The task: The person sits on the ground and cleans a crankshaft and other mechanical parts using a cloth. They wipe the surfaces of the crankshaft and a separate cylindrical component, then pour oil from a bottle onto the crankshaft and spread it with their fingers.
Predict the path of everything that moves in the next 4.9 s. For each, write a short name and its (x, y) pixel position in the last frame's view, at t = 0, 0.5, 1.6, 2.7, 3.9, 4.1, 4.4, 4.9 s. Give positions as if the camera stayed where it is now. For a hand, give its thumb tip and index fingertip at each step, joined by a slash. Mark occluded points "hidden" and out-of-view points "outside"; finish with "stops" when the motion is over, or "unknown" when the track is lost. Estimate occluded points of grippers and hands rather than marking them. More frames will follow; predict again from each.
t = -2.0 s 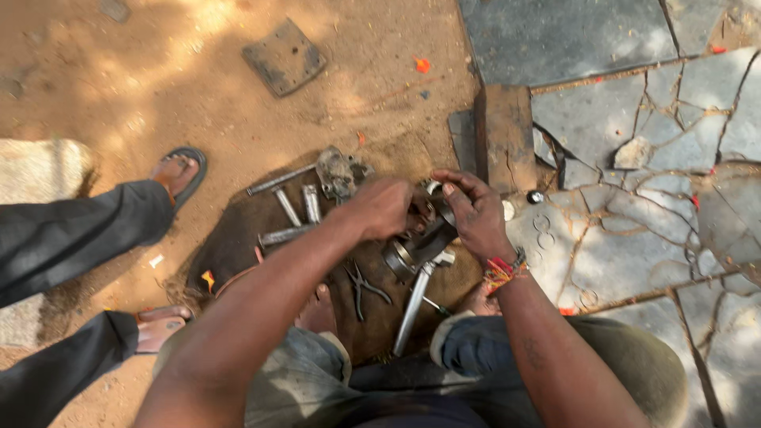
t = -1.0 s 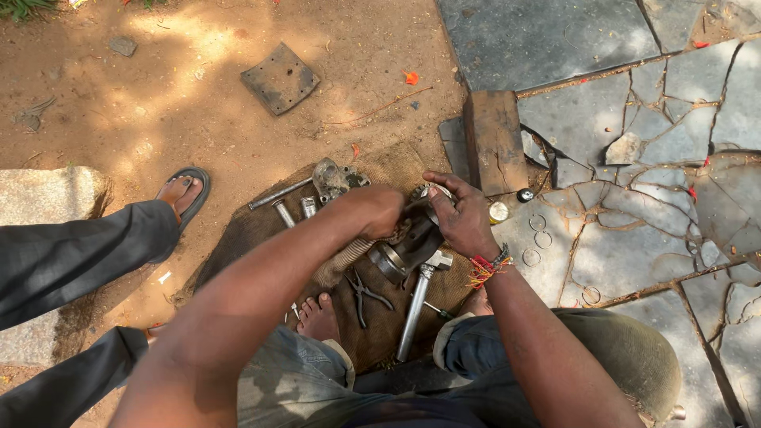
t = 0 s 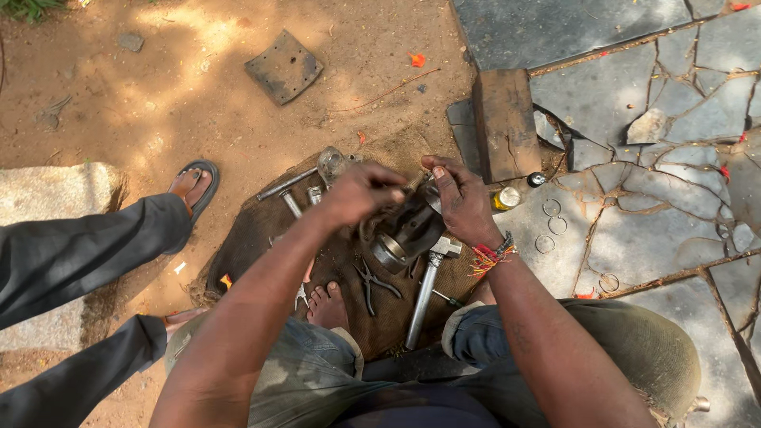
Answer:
dark steel yoke-shaped crankshaft part: (410, 232) (412, 227) (411, 230) (414, 219) (433, 207) (435, 210) (434, 212) (403, 214)
brown ribbed cleaning cloth: (380, 222) (361, 226) (376, 292) (374, 278) (379, 216) (382, 213) (390, 226) (360, 231)
left hand: (400, 199)/(402, 192) (349, 212)/(355, 191) (376, 265)/(371, 252) (356, 244)/(350, 230) (377, 229)/(385, 217) (366, 240)/(385, 217) (401, 242)/(400, 227) (382, 239)/(368, 227)
right hand: (437, 170)/(429, 163) (438, 167)/(429, 163) (424, 180)/(427, 179) (441, 182)/(447, 182) (459, 171)/(456, 174) (456, 174)/(453, 179) (457, 176)/(452, 180) (388, 248)/(439, 173)

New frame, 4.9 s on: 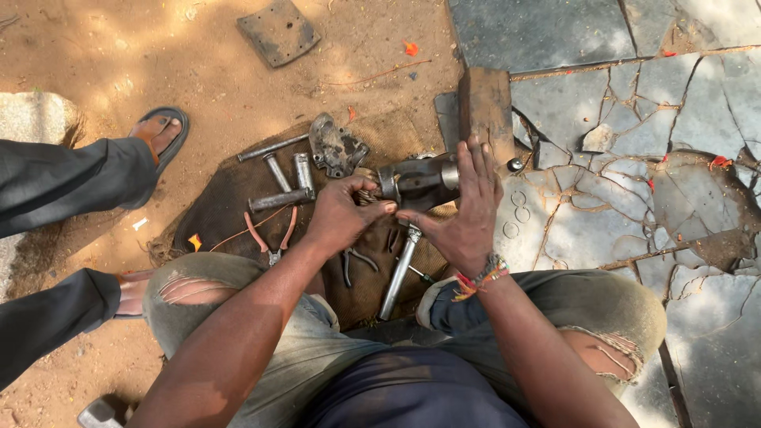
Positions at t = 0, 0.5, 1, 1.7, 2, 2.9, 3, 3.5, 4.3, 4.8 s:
dark steel yoke-shaped crankshaft part: (421, 182) (433, 190) (433, 182) (438, 184) (443, 185) (448, 182) (449, 184) (434, 200) (445, 202) (445, 202)
brown ribbed cleaning cloth: (370, 200) (373, 194) (399, 187) (404, 189) (400, 218) (394, 213) (404, 205) (383, 253) (396, 243) (421, 213)
left hand: (392, 210)/(377, 198) (375, 209)/(374, 192) (408, 193)/(391, 177) (417, 208)/(384, 171) (408, 175)/(390, 177) (382, 161)/(385, 173) (374, 179)/(373, 167) (387, 246)/(385, 218) (378, 221)/(373, 210) (386, 242)/(385, 244)
right hand: (400, 216)/(462, 144) (407, 212)/(462, 147) (450, 164)/(452, 163) (451, 165)/(452, 162) (456, 163)/(455, 159) (456, 161)/(456, 155) (459, 159)/(457, 152) (451, 160)/(459, 147) (415, 238)/(409, 225) (451, 215)/(444, 200)

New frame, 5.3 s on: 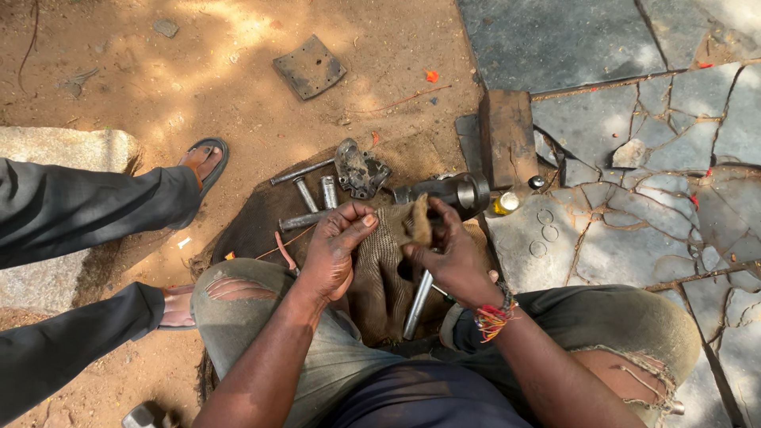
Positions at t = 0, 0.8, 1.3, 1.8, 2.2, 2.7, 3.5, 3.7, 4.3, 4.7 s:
dark steel yoke-shaped crankshaft part: (442, 195) (442, 195) (442, 195) (442, 195) (442, 195) (442, 195) (442, 195) (442, 195) (418, 200) (418, 205)
brown ribbed cleaning cloth: (388, 259) (425, 255) (423, 263) (352, 212) (357, 218) (359, 199) (360, 196) (354, 195) (372, 180) (366, 194)
left hand: (372, 220)/(371, 219) (402, 238)/(405, 247) (405, 248)/(407, 257) (339, 205)/(343, 208) (346, 221)/(349, 197) (363, 214)/(365, 203) (365, 216)/(363, 209) (364, 216)/(360, 205) (374, 214)/(383, 187) (370, 210)/(380, 181)
right hand: (415, 244)/(430, 201) (449, 221)/(429, 212) (442, 223)/(441, 217) (493, 160)/(504, 154) (496, 184)/(541, 146) (502, 170)/(516, 152) (451, 246)/(469, 191) (459, 201)/(471, 179) (429, 186)/(439, 167) (436, 190)/(436, 170)

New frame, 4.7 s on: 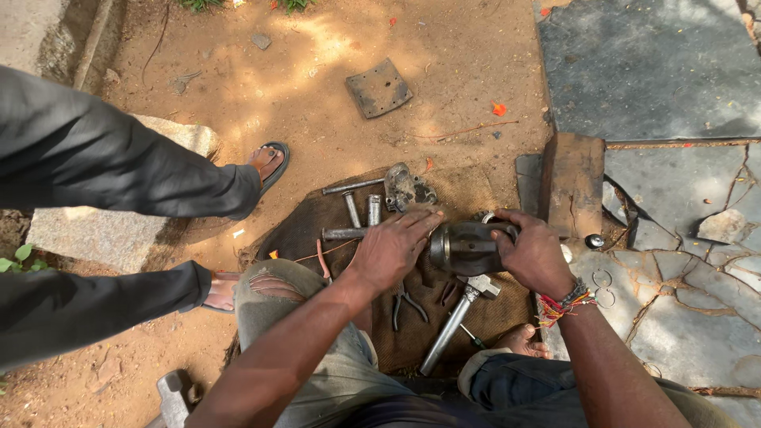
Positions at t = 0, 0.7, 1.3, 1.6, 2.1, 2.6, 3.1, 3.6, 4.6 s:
dark steel yoke-shaped crankshaft part: (471, 248) (483, 245) (480, 248) (482, 248) (492, 245) (496, 248) (494, 242) (499, 247) (494, 251)
brown ribbed cleaning cloth: (422, 226) (419, 309) (434, 302) (413, 228) (443, 251) (461, 319) (458, 303) (409, 242) (394, 289)
left hand: (423, 242)/(437, 216) (409, 241)/(412, 235) (421, 261)/(422, 264) (414, 253)/(416, 248) (418, 277)/(410, 265) (453, 305)/(452, 282) (441, 262)/(450, 268) (394, 249)/(394, 224) (401, 272)/(400, 252)
right hand: (494, 235)/(498, 214) (503, 233)/(503, 217) (498, 233)/(500, 214) (500, 231)/(502, 214) (506, 233)/(506, 223) (508, 235)/(509, 223) (505, 229)/(507, 220) (508, 229)/(511, 219) (506, 228)/(514, 212)

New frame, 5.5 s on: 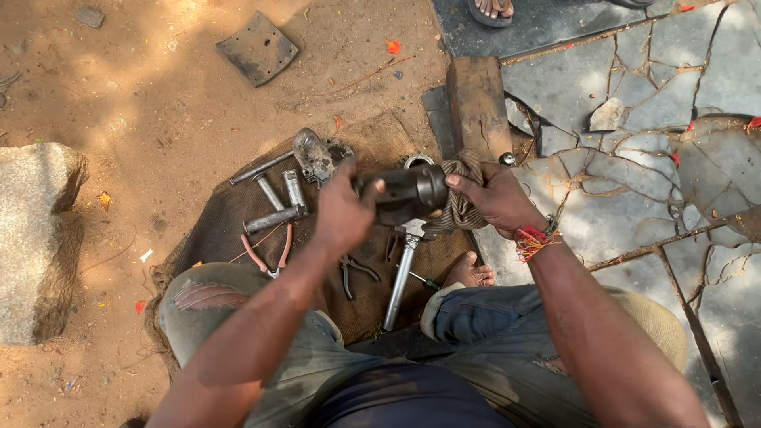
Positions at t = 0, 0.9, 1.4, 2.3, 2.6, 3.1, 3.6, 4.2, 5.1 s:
dark steel yoke-shaped crankshaft part: (403, 194) (378, 177) (376, 176) (378, 176) (373, 176) (380, 178) stops
brown ribbed cleaning cloth: (464, 196) (441, 178) (444, 225) (427, 208) (400, 248) (439, 179) (427, 234) (429, 201) (421, 224)
left hand: (377, 189)/(360, 153) (365, 143)/(361, 124) (360, 135)/(358, 121) (362, 136)/(357, 117) (359, 139)/(354, 116) (367, 141)/(362, 119) stops
right hand: (447, 185)/(448, 184) (437, 214)/(436, 188) (452, 203)/(447, 208) (426, 210)/(421, 193) (429, 203)/(424, 201) (419, 218)/(428, 187) (439, 202)/(429, 205) (423, 212)/(424, 197) (440, 202)/(424, 190)

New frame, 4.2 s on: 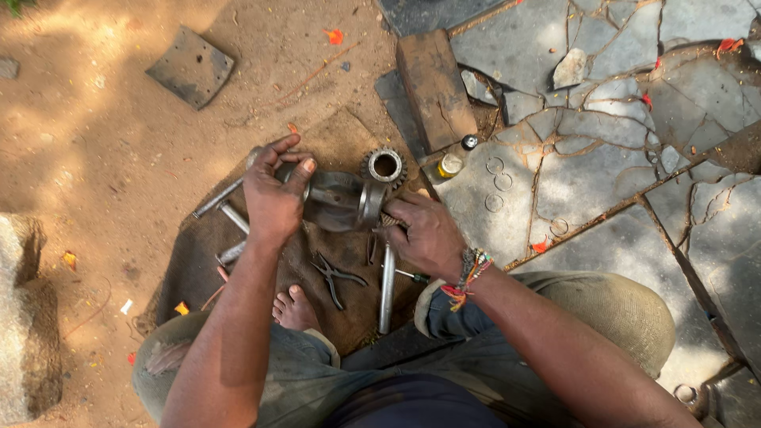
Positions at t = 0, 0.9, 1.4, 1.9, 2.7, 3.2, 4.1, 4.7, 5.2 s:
brown ribbed cleaning cloth: (394, 216) (385, 248) (365, 205) (417, 260) (417, 266) (401, 227) (391, 240) (397, 259) (374, 264)
left hand: (312, 167)/(301, 143) (313, 169)/(302, 146) (322, 167)/(306, 137) (326, 171)/(307, 137) stops
right hand: (389, 228)/(388, 213) (398, 223)/(383, 209) (380, 246)/(376, 227) (435, 226)/(425, 224) (422, 232)/(410, 226) (392, 233)/(393, 222) (389, 246)/(382, 229) (385, 241)/(382, 229) (391, 228)/(388, 219)

